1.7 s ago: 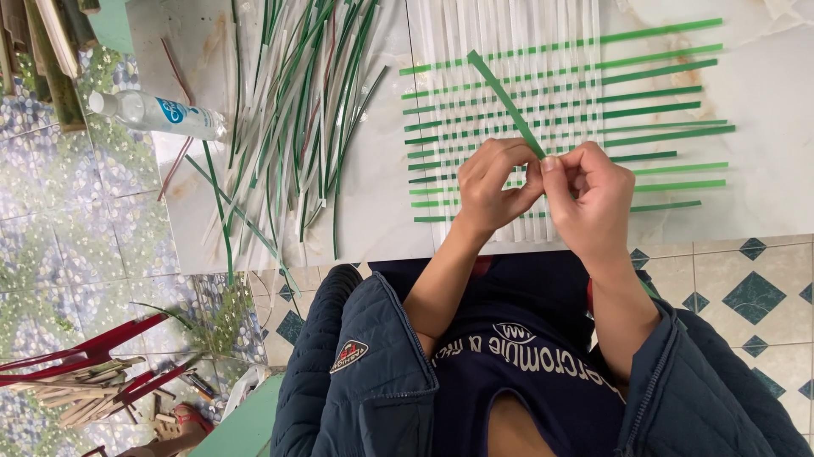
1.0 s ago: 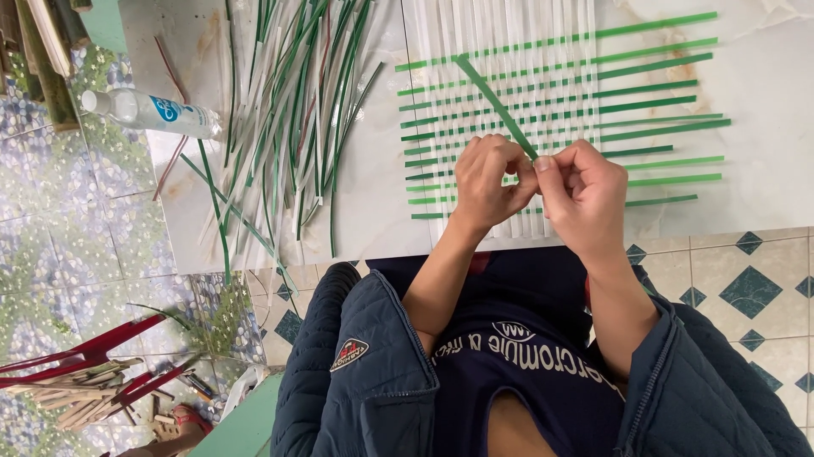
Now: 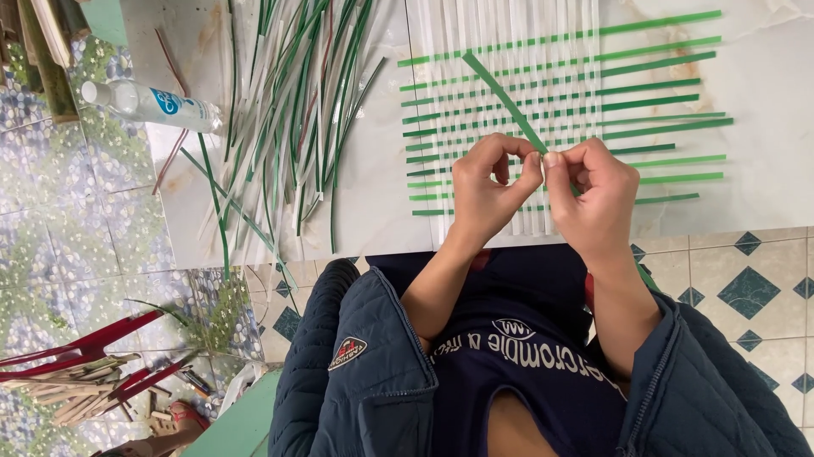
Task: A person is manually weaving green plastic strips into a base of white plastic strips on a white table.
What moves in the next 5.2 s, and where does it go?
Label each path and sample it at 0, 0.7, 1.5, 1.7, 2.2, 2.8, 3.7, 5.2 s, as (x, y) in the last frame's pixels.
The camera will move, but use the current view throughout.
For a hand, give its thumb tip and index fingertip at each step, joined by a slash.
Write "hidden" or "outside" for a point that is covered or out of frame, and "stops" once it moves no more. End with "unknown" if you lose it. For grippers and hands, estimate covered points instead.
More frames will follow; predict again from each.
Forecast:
green plastic strip: (543, 151) (544, 157) (538, 162) (538, 163) (542, 163) (531, 163) (530, 163) (531, 169)
left hand: (532, 154)/(532, 160) (531, 155)/(534, 159) (532, 163)/(532, 167) (529, 165)/(532, 170) (529, 164)/(532, 168) (520, 160)/(525, 170) (529, 162)/(522, 173) (527, 171)/(526, 174)
right hand: (557, 151)/(555, 174) (557, 159)/(554, 184) (551, 165)/(549, 189) (552, 166)/(549, 190) (553, 164)/(550, 189) (547, 163)/(546, 188) (545, 161)/(547, 186) (543, 168)/(546, 191)

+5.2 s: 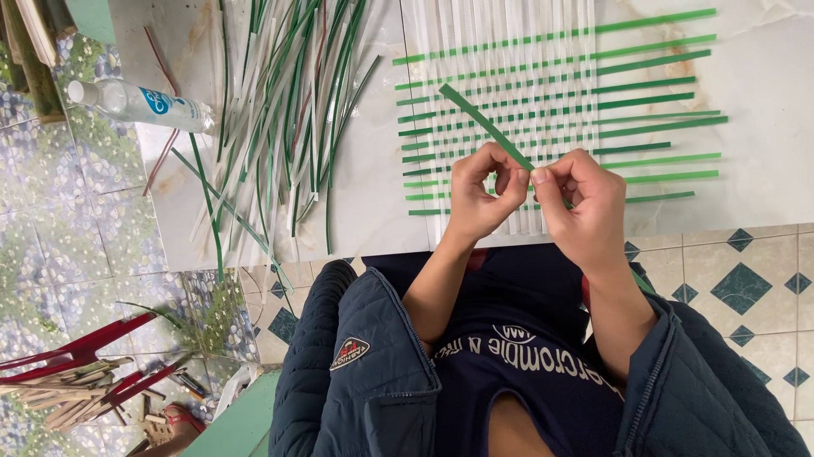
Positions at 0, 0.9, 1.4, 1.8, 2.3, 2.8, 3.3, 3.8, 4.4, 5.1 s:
green plastic strip: (529, 168) (525, 167) (528, 170) (547, 162) (541, 164) (536, 167) (579, 149) (541, 177) (532, 173) (546, 184)
left hand: (525, 170)/(524, 172) (522, 172)/(521, 178) (523, 172)/(521, 180) (522, 162)/(532, 158) (533, 164)/(535, 170) (526, 167)/(529, 179) (497, 160)/(515, 137) (512, 162)/(519, 165) (526, 182)/(529, 188) (529, 185)/(543, 205)
right hand: (541, 167)/(545, 189) (540, 165)/(542, 192) (539, 169)/(541, 194) (556, 164)/(553, 182) (552, 166)/(552, 188) (551, 167)/(552, 191) (583, 154)/(578, 169) (556, 168)/(556, 160) (553, 174)/(553, 183) (556, 196)/(561, 225)

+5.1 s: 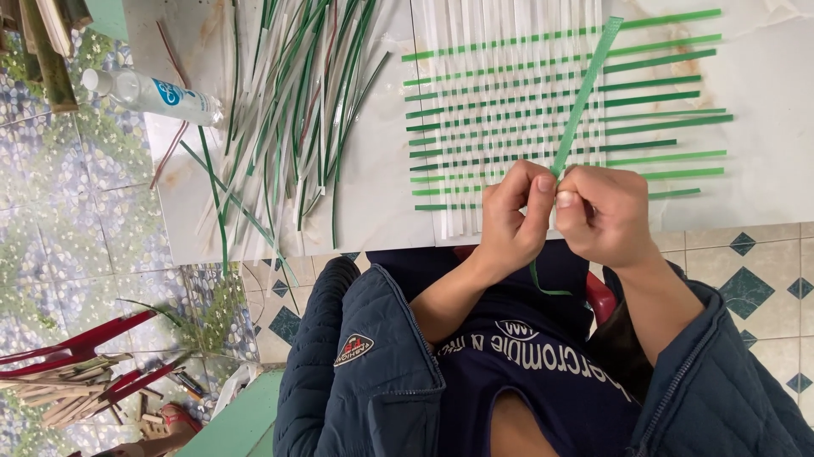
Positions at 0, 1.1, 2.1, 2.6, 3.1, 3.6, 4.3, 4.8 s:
green plastic strip: (556, 173) (553, 167) (535, 159) (545, 166) (535, 162) (534, 156) (559, 171) (553, 174)
left hand: (540, 172)/(552, 194) (545, 173)/(549, 189) (533, 160)/(523, 190) (540, 166)/(528, 197) (530, 161)/(517, 191) (531, 156)/(536, 181) (552, 170)/(542, 144) (528, 157)/(526, 150)
right hand: (566, 185)/(569, 215) (562, 165)/(569, 173) (542, 162)/(552, 167) (556, 161)/(564, 166) (543, 174)/(554, 175) (569, 157)/(557, 193) (562, 171)/(552, 176) (554, 179)/(553, 192)

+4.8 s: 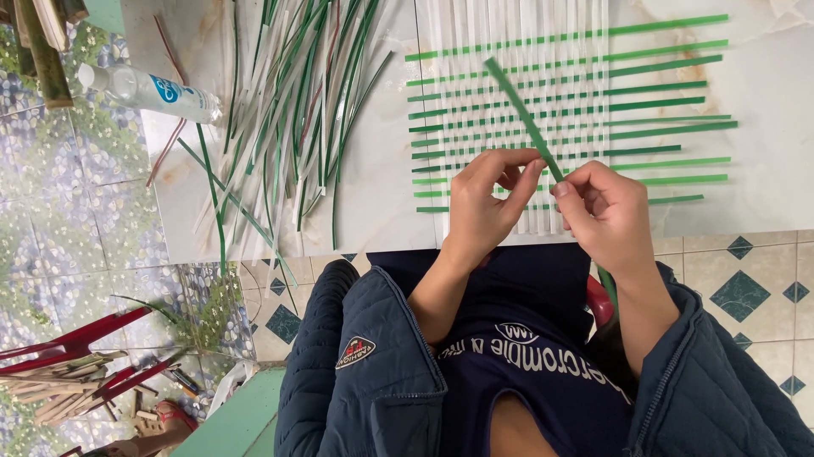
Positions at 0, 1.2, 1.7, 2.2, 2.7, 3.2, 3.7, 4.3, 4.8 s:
green plastic strip: (560, 180) (568, 170) (571, 168) (558, 178) (559, 181) (562, 189) (562, 191) (574, 184) (572, 185)
left hand: (536, 164)/(534, 157) (556, 175)/(558, 173) (557, 173)/(563, 166) (548, 179)/(549, 183) (549, 185)/(549, 186) (550, 190)/(550, 192) (549, 192)/(551, 196) (560, 182)/(566, 176) (564, 190)/(564, 187)
right hand: (561, 186)/(559, 199) (576, 168)/(569, 221) (578, 166)/(565, 216) (566, 175)/(559, 225) (567, 179)/(566, 228) (571, 185)/(572, 233) (574, 189)/(577, 236) (585, 179)/(564, 224) (583, 182)/(564, 219)

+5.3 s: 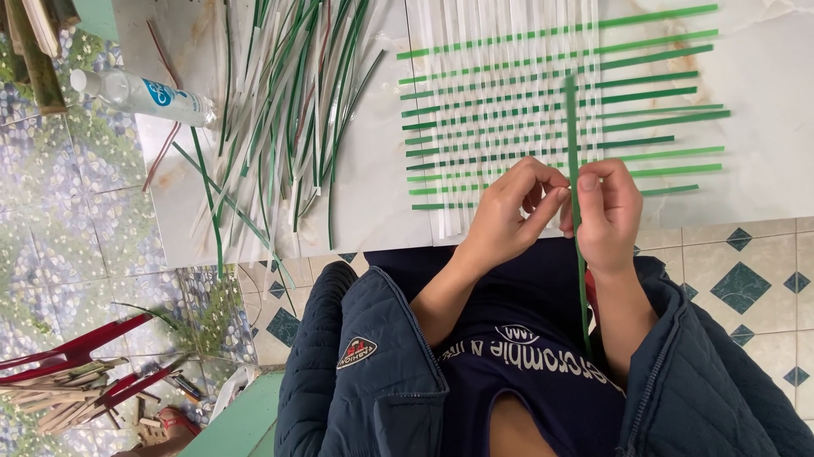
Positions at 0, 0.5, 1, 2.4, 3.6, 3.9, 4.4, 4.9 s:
green plastic strip: (575, 203) (578, 210) (566, 187) (511, 223) (564, 162) (795, 22) (607, 60) (528, 76)
left hand: (564, 191)/(564, 188) (574, 202)/(569, 203) (561, 186)/(558, 189) (493, 201)/(490, 201) (452, 204)/(452, 190) (457, 210)/(459, 198) (507, 152)/(511, 148) (536, 106)/(538, 89)
right hand: (595, 171)/(575, 185) (585, 181)/(584, 195) (576, 164)/(572, 180) (510, 209)/(506, 226) (580, 171)/(577, 158) (756, 60)/(729, 71) (536, 146)/(532, 138) (554, 110)/(552, 105)

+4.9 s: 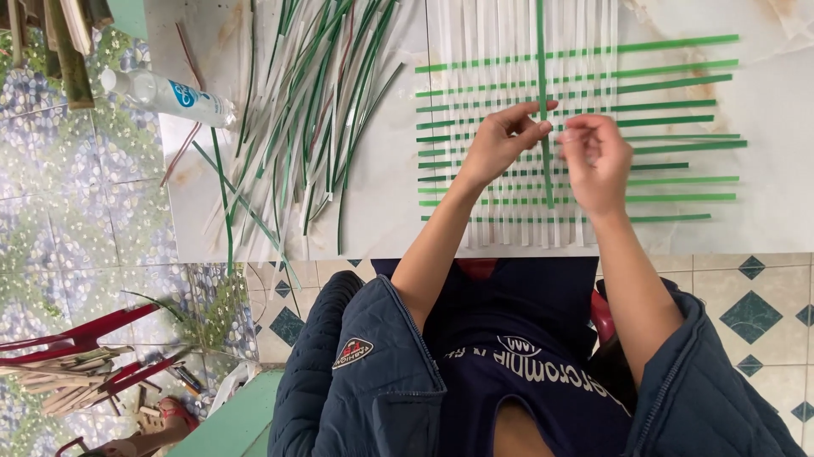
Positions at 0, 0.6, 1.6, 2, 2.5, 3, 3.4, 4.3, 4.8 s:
green plastic strip: (543, 95) (530, 97) (531, 94) (532, 96) (531, 95) (526, 93) (526, 84) (527, 109) (533, 106)
left hand: (549, 125)/(552, 109) (528, 113)/(531, 112) (527, 108)/(528, 119) (529, 108)/(528, 120) (527, 109)/(526, 121) (523, 102)/(524, 115) (523, 99)/(525, 115) (524, 121)/(515, 138) (528, 120)/(519, 135)
right hand: (567, 130)/(565, 125) (531, 124)/(531, 122) (531, 133)/(533, 143) (535, 135)/(535, 146) (534, 137)/(534, 145) (535, 138)/(533, 146) (535, 127)/(532, 130) (529, 140)/(533, 144) (533, 139)/(537, 143)

